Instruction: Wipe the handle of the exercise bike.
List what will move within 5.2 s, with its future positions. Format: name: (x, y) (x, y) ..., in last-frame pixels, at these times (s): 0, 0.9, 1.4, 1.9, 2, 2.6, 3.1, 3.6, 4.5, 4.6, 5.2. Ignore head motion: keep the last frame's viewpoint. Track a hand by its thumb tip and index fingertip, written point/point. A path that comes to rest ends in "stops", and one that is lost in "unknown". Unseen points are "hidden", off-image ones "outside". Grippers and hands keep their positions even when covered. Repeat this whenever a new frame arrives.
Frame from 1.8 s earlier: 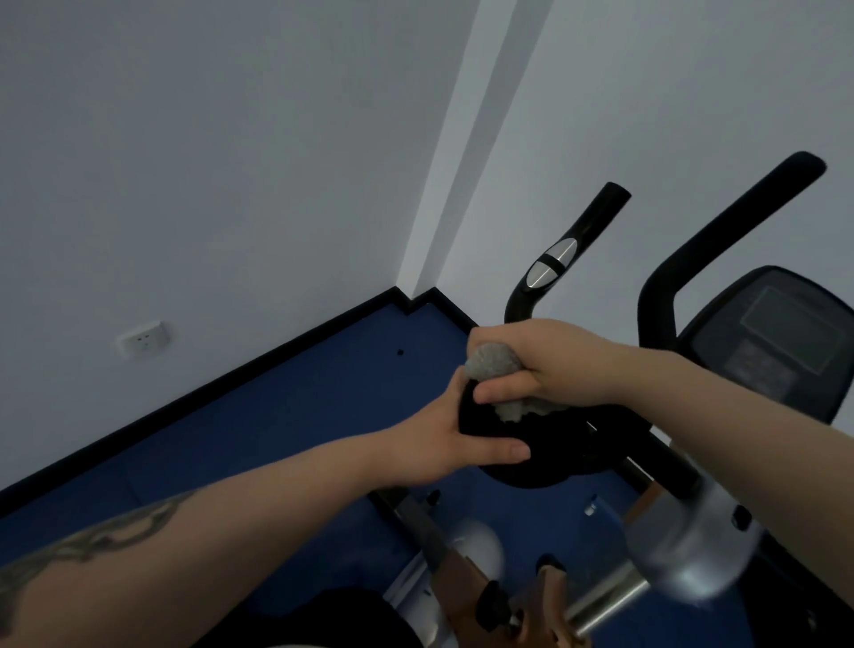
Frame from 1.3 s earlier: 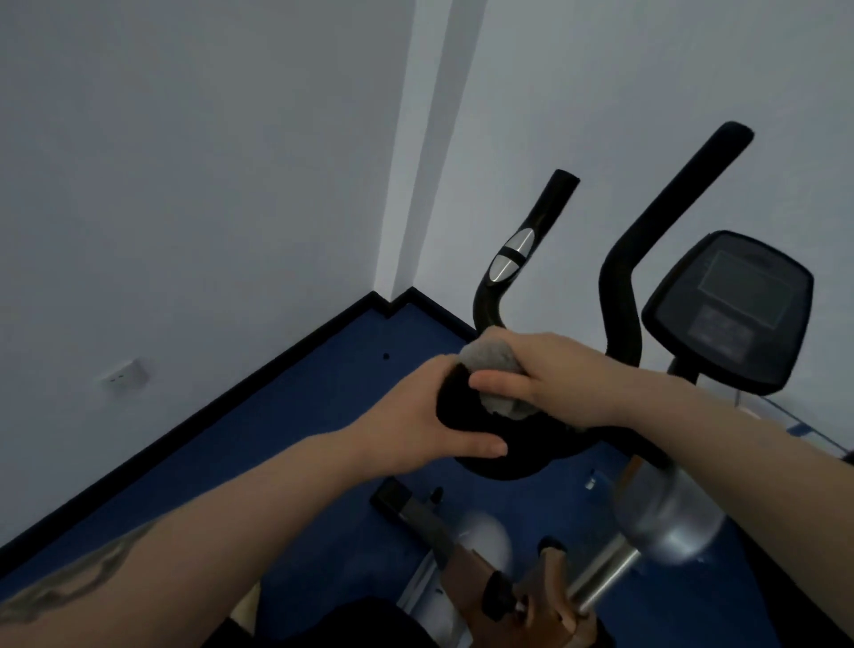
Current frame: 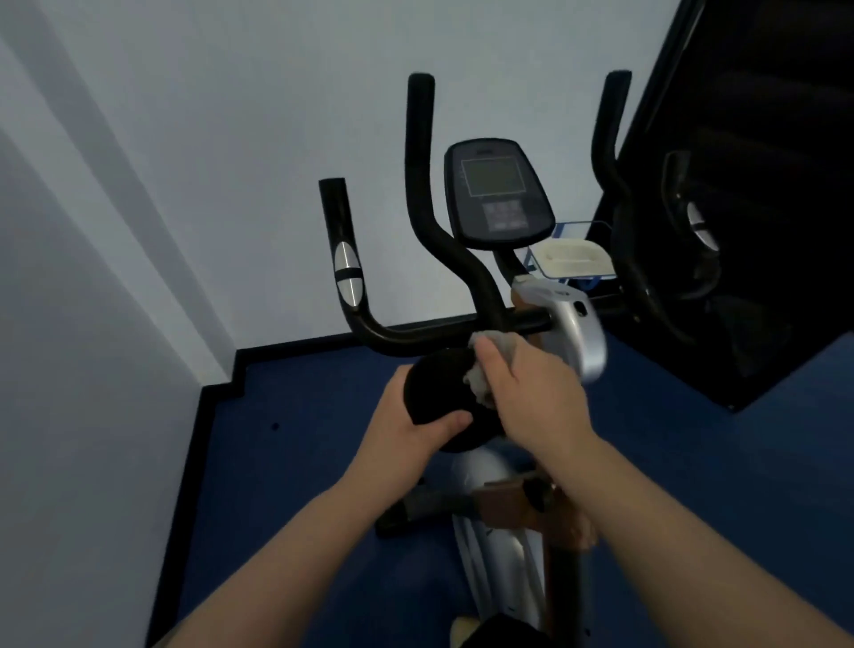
gray cleaning cloth: (486, 361) (489, 285) (471, 270) (490, 294) (490, 295) (501, 304) (511, 300) (508, 296) (499, 281) (501, 281) (505, 292)
left hand: (466, 418)/(444, 371) (416, 303)/(416, 318) (405, 290)/(405, 307) (403, 290)/(405, 309) (403, 291)/(405, 310) (411, 298)/(406, 320) (440, 295)/(417, 324) (438, 303)/(420, 329) (431, 298)/(415, 326) (430, 299)/(413, 328) (426, 291)/(413, 322)
right hand: (484, 340)/(484, 347) (472, 305)/(485, 293) (457, 269)/(461, 229) (479, 300)/(483, 253) (483, 302)/(482, 258) (494, 310)/(492, 274) (516, 295)/(503, 294) (512, 299)/(507, 298) (510, 276)/(498, 294) (511, 282)/(496, 292) (497, 265)/(488, 249)

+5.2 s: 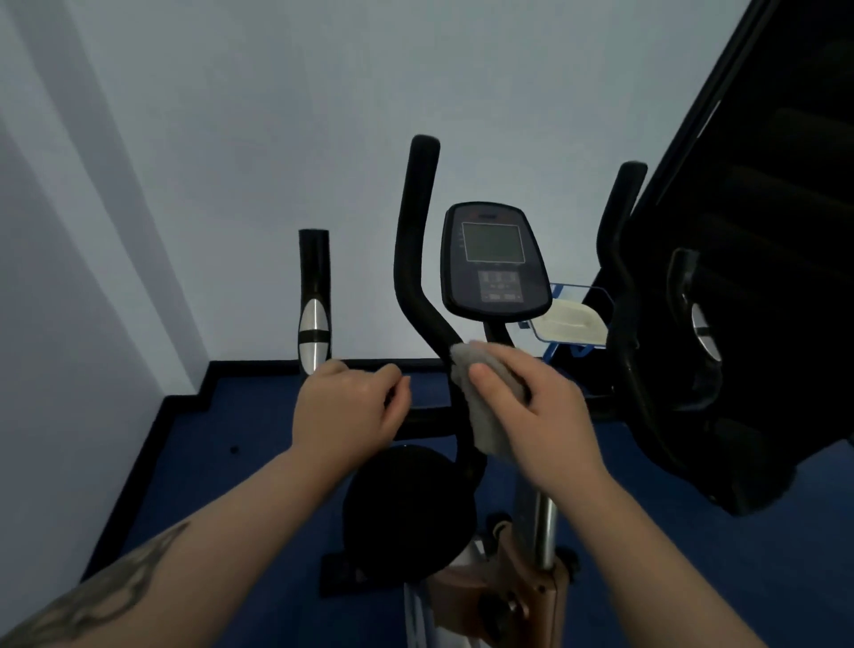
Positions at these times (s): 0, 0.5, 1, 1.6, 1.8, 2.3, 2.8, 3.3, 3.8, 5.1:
gray cleaning cloth: (483, 394) (425, 404) (390, 413) (350, 426) (335, 410) (366, 385) (413, 405) (384, 393) (315, 386) (342, 401)
left hand: (398, 368)/(379, 400) (351, 378)/(365, 377) (338, 379)/(347, 349) (315, 348)/(351, 325) (313, 335)/(349, 324) (313, 335)/(348, 338) (316, 335)/(348, 338) (320, 336)/(349, 334) (302, 267)/(320, 222) (327, 282)/(309, 219)
right hand: (478, 363)/(471, 340) (410, 387)/(412, 374) (383, 380)/(385, 369) (358, 376)/(366, 375) (346, 374)/(359, 376) (339, 387)/(351, 369) (408, 397)/(411, 377) (375, 403)/(383, 381) (321, 346)/(317, 328) (336, 413)/(312, 391)

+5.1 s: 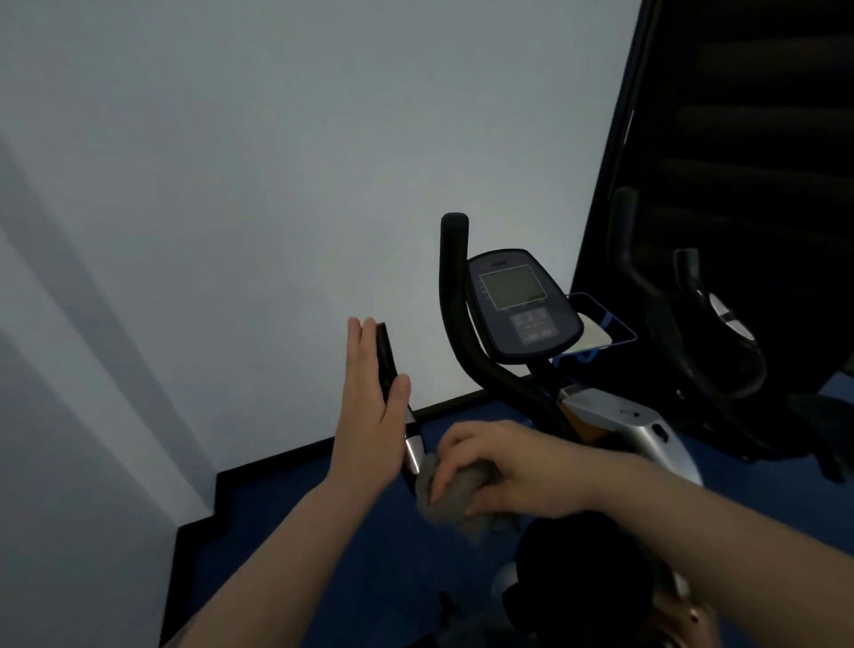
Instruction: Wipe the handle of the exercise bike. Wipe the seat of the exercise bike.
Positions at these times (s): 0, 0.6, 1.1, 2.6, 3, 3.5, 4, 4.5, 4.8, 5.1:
gray cleaning cloth: (460, 492) (495, 474) (477, 494) outside outside outside hidden hidden hidden hidden
left hand: (399, 373)/(368, 318) (405, 416)/(376, 372) (409, 427)/(383, 381) outside outside outside unknown
right hand: (458, 507)/(428, 492) (484, 497)/(468, 480) (480, 503)/(444, 477) outside outside outside unknown

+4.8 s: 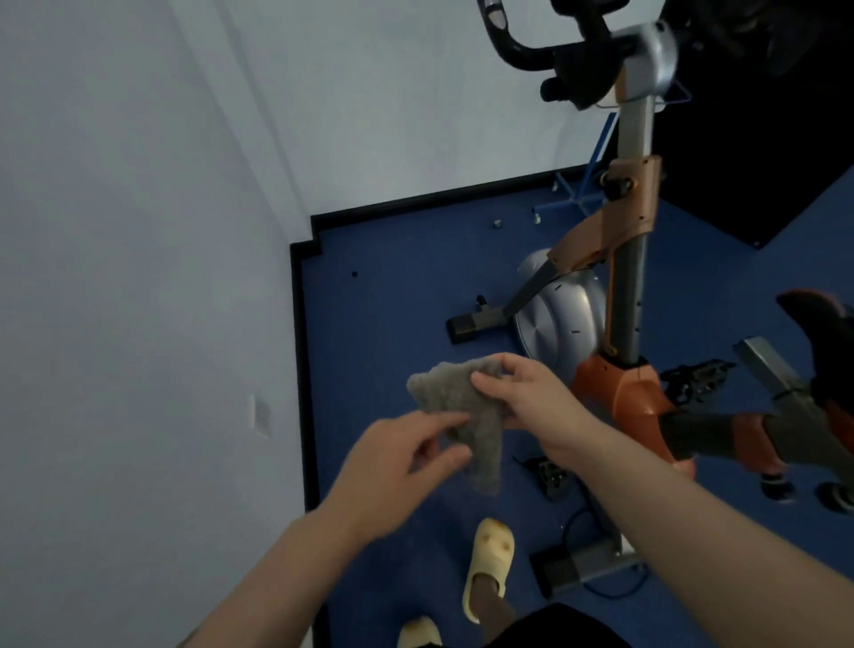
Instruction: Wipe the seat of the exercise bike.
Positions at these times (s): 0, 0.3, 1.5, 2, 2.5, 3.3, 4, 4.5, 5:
gray cleaning cloth: (467, 412) (474, 500) outside outside outside outside outside (839, 87) (796, 2)
left hand: (469, 450)/(474, 406) (445, 489)/(439, 475) outside outside outside outside (847, 215)/(823, 220) (801, 113)/(798, 107) (778, 33)/(766, 11)
right hand: (469, 374)/(463, 375) (484, 470)/(478, 457) outside outside outside outside outside (836, 78)/(840, 76) (812, 8)/(786, 25)

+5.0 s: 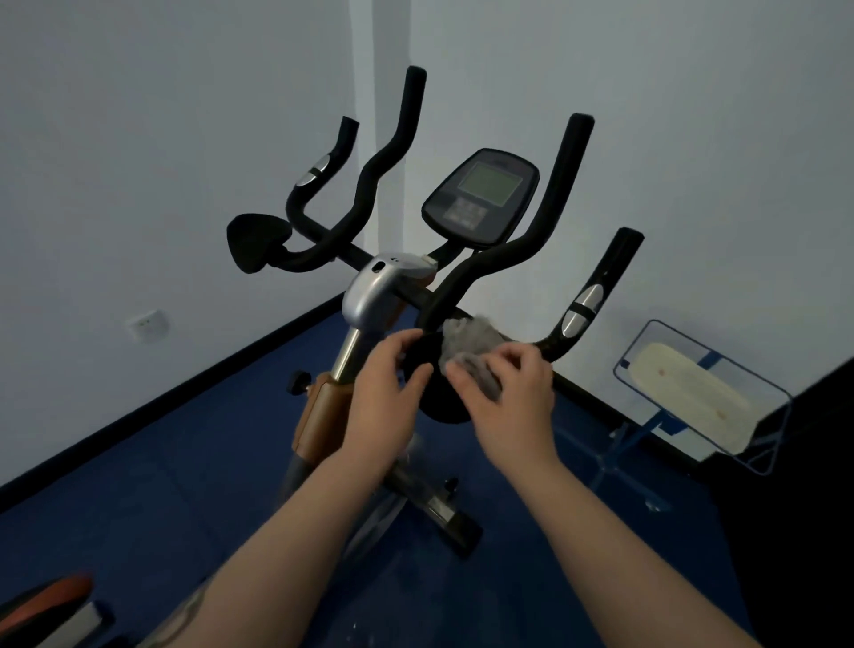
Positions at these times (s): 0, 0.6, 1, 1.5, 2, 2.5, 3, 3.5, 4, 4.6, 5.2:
gray cleaning cloth: (470, 350) (460, 363) (458, 352) (428, 361) (459, 360) (465, 363) (450, 342) (436, 358) (456, 364) (468, 379) (467, 390)
left hand: (429, 364)/(424, 327) (427, 385)/(418, 338) (419, 387)/(431, 391) (449, 393)/(453, 404) (451, 399)/(458, 409) (449, 398)/(460, 411) (451, 396)/(434, 389) (434, 395)/(427, 382) (432, 367)/(419, 325) (427, 338)/(427, 353) (426, 334)/(429, 358)
right hand: (452, 366)/(466, 371) (457, 370)/(468, 317) (459, 345)/(441, 312) (406, 358)/(414, 346) (451, 358)/(451, 343) (447, 344)/(457, 344) (438, 331)/(425, 323) (417, 347)/(422, 343) (443, 342)/(454, 345) (464, 348)/(481, 354) (476, 361)/(490, 372)

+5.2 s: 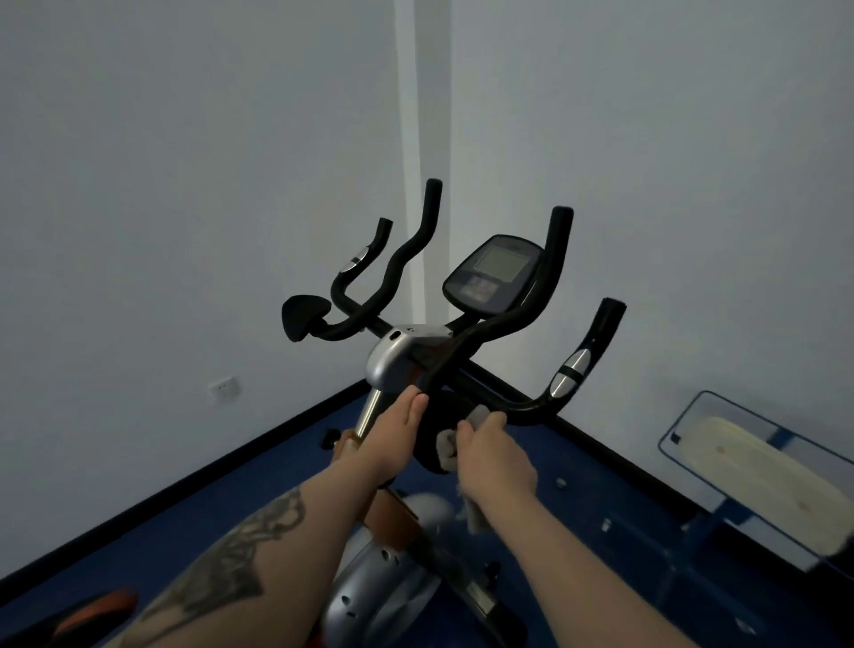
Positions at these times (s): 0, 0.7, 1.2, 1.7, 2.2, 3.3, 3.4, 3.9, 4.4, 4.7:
gray cleaning cloth: (460, 445) (452, 462) (450, 420) (454, 426) (432, 429) (463, 410) (456, 404) (468, 424) (471, 420) (470, 430)
left hand: (425, 393)/(428, 414) (428, 397)/(426, 420) (427, 400)/(422, 419) (425, 405)/(428, 421) (407, 415)/(428, 419) (427, 410)/(423, 403) stops
right hand: (466, 417)/(484, 429) (462, 433)/(480, 451) (453, 407)/(458, 395) (456, 430)/(451, 415) (432, 423)/(434, 411) (466, 386)/(471, 402) (462, 381)/(471, 391) (476, 412)/(490, 436) (488, 411)/(493, 426) (486, 411)/(490, 445)

